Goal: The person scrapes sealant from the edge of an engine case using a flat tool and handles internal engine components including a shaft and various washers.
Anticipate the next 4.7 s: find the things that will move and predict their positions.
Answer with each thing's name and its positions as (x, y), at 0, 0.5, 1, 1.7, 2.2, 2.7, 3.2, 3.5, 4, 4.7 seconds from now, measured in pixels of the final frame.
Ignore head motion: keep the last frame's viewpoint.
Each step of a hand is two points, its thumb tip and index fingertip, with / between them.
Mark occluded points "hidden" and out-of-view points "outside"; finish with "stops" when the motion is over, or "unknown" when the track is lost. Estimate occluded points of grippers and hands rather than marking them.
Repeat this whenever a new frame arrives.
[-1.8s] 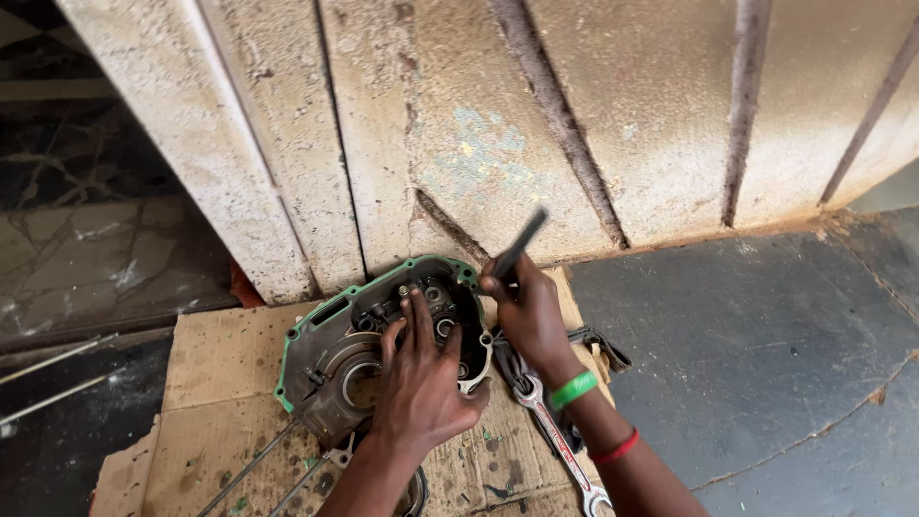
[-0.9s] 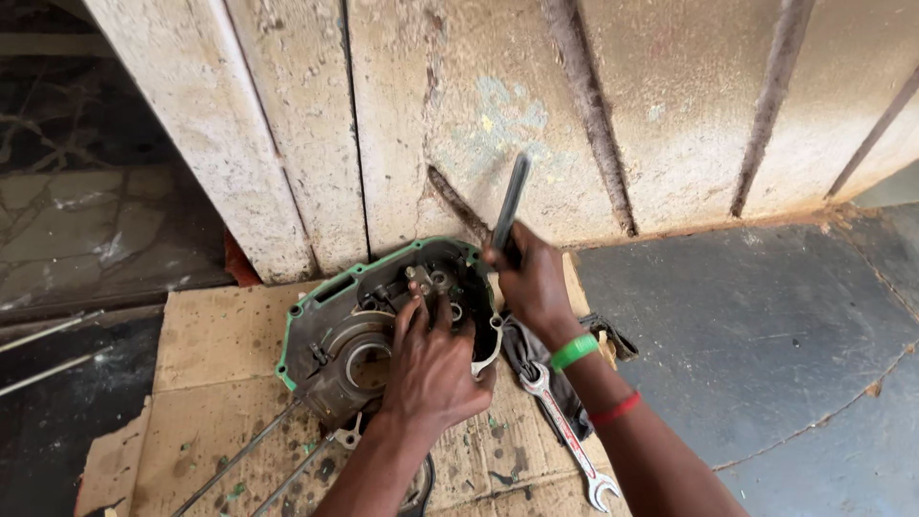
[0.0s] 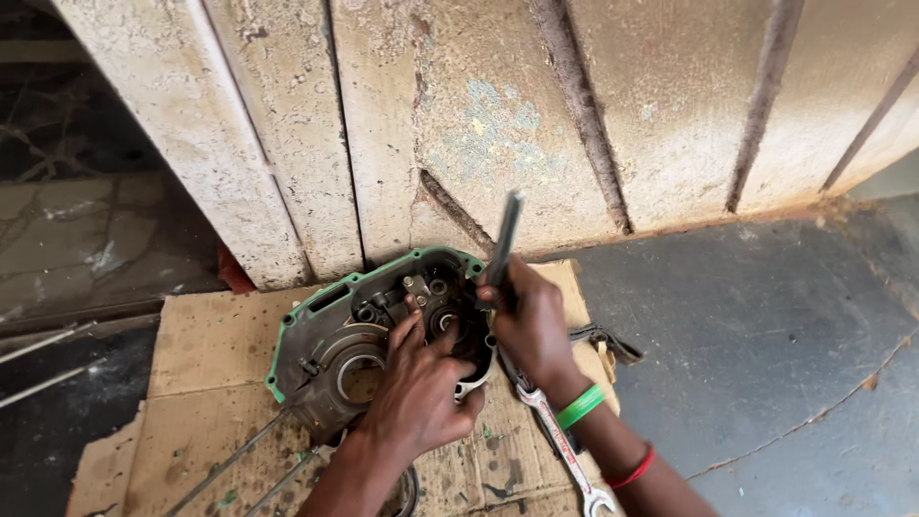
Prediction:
flat metal scraper: (501, 247) (521, 232) (520, 242) (526, 254) (513, 231) (526, 252) (514, 242) (519, 336) (531, 237) (491, 258)
left hand: (470, 398)/(468, 384) (469, 412)/(462, 401) (464, 415)/(469, 400) (475, 412)/(473, 401) (469, 407)/(465, 404) (463, 410)/(473, 401) (468, 409)/(469, 398) (471, 412)/(470, 395) (469, 411)/(470, 401) (469, 413)/(460, 410)
right hand: (489, 287)/(488, 282) (495, 276)/(504, 273) (497, 283)/(497, 280) (496, 285)/(499, 278) (492, 274)/(491, 268) (505, 288)/(500, 280) (495, 286)/(493, 279) (517, 327)/(514, 321) (499, 264)/(509, 275) (482, 307)/(498, 305)

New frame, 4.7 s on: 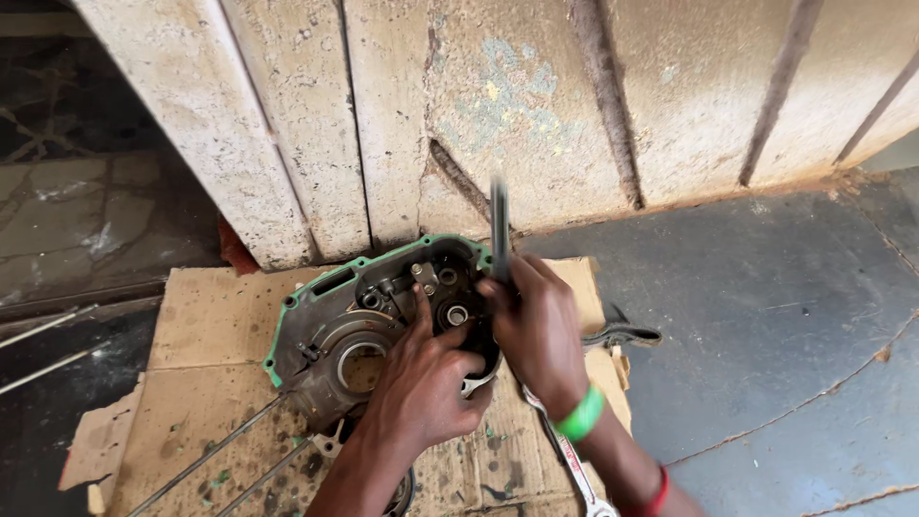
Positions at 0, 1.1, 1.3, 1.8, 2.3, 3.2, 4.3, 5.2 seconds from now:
flat metal scraper: (500, 237) (543, 375) (573, 313) (610, 313) (615, 332) (544, 381) (512, 348) (525, 329)
left hand: (476, 398)/(466, 395) (479, 392)/(478, 378) (485, 387)/(476, 376) (477, 375)/(462, 317) (492, 382)/(471, 318) (511, 328)/(491, 295) (455, 325)/(456, 307) (501, 353)/(482, 338)
right hand: (490, 288)/(507, 286) (523, 361)/(509, 327) (560, 319)/(542, 293) (589, 346)/(580, 334) (589, 340)/(588, 334) (546, 407)/(537, 357) (526, 390)/(510, 358) (534, 343)/(517, 328)

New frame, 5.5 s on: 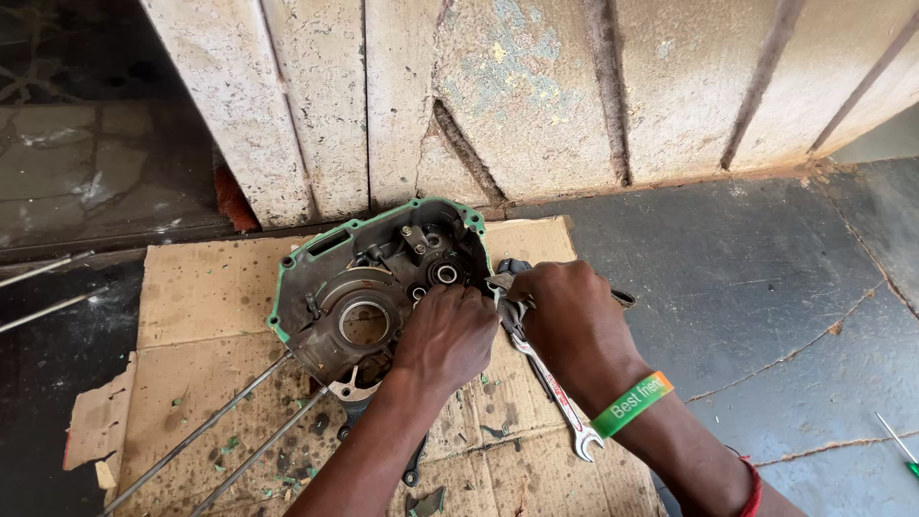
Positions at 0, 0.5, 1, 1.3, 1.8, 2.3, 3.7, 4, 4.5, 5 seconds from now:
left hand: (468, 322)/(463, 323) (463, 317)/(462, 315) (464, 324)/(461, 321) (466, 326)/(464, 314) (461, 323)/(461, 316) (470, 319)/(470, 301) (466, 314)/(463, 327) stops
right hand: (533, 305)/(515, 303) (531, 302)/(514, 296) (533, 299)/(508, 291) (539, 298)/(510, 290) (533, 296)/(510, 287) (541, 315)/(503, 300) (540, 308)/(505, 300) (538, 306)/(504, 295) (541, 283)/(510, 275) (550, 304)/(497, 297)

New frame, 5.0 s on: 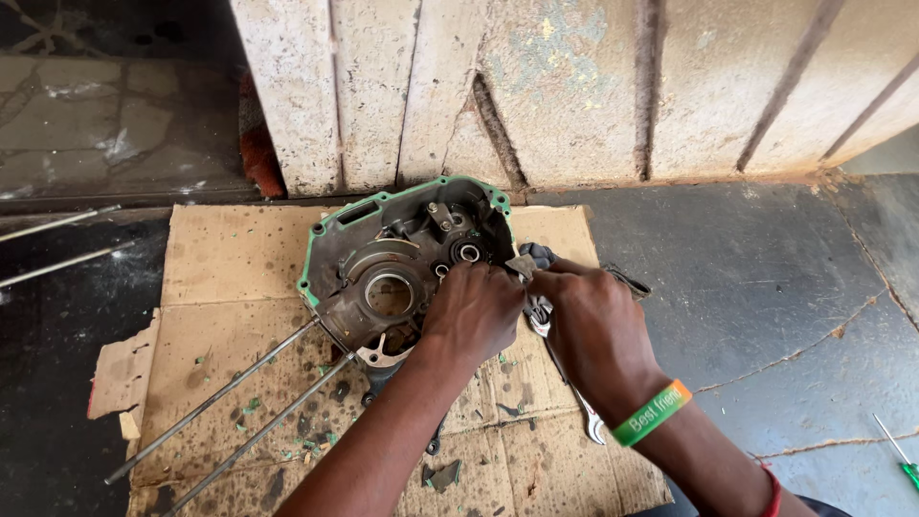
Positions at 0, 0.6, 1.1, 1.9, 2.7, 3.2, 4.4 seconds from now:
flat metal scraper: (531, 279) (542, 284) (538, 263) (541, 275) (536, 270) (537, 263) (531, 246)
right hand: (581, 299)/(526, 288) (568, 303)/(534, 289) (560, 282)/(531, 268) (579, 296)/(536, 279) (574, 286)/(532, 275) (572, 273)/(530, 263) (556, 245)/(540, 230)

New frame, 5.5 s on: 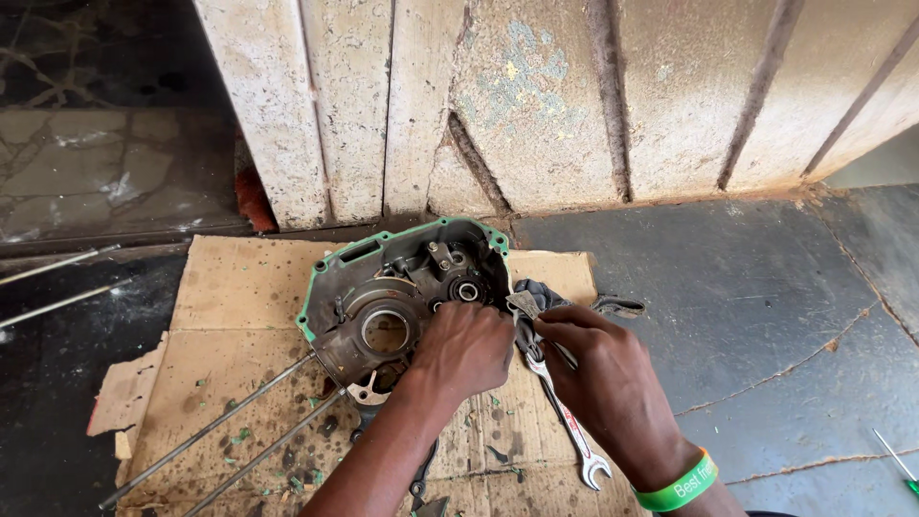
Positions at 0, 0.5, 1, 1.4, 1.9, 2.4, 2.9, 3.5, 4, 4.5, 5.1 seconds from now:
flat metal scraper: (543, 325) (551, 332) (531, 324) (524, 323) (516, 287) (532, 313) (537, 318) (530, 301) (535, 313) (531, 323) (535, 327)
left hand: (488, 345)/(485, 345) (479, 344)/(480, 349) (483, 346)/(480, 354) (481, 342)/(477, 356) (487, 340)/(481, 352) (483, 336)/(482, 346) (484, 342)/(488, 347) (489, 368)/(489, 374) (485, 352)/(486, 352) (492, 353)/(493, 341) (477, 361)/(515, 314)
right hand: (546, 345)/(538, 327) (545, 335)/(542, 328) (530, 339)/(526, 334) (529, 338)/(530, 342) (523, 309)/(528, 319) (543, 334)/(527, 321) (551, 332)/(529, 317) (551, 318)/(538, 306) (548, 337)/(533, 308) (549, 366)/(532, 331) (552, 378)/(530, 328)

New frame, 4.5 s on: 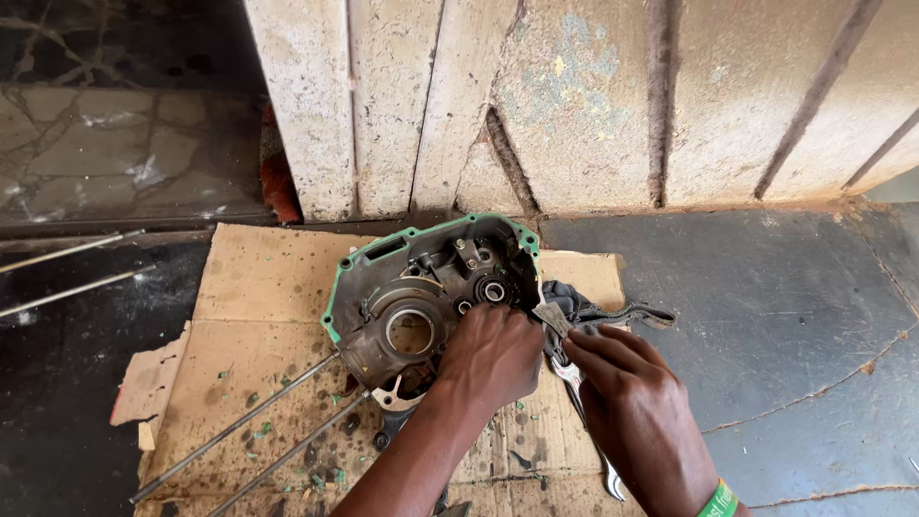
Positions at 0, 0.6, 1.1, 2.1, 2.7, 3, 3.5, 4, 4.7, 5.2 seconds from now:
flat metal scraper: (566, 332) (568, 335) (572, 349) (569, 365) (572, 322) (570, 317) (564, 310) (558, 302) (563, 308) (551, 301)
left hand: (518, 358)/(519, 345) (500, 365)/(541, 318) (515, 359)/(517, 346) (513, 342)/(517, 344) (516, 342)/(515, 320) (514, 342)/(526, 292) (511, 358)/(524, 310) (511, 350)/(512, 328) (523, 350)/(527, 308) (522, 361)/(528, 327)
right hand: (583, 377)/(567, 340) (585, 389)/(562, 335) (574, 373)/(572, 337) (553, 371)/(572, 382) (573, 338)/(561, 310) (568, 334)/(555, 311) (565, 321)/(556, 312) (566, 314)/(554, 307) (558, 312)/(557, 298) (553, 311)/(549, 295)

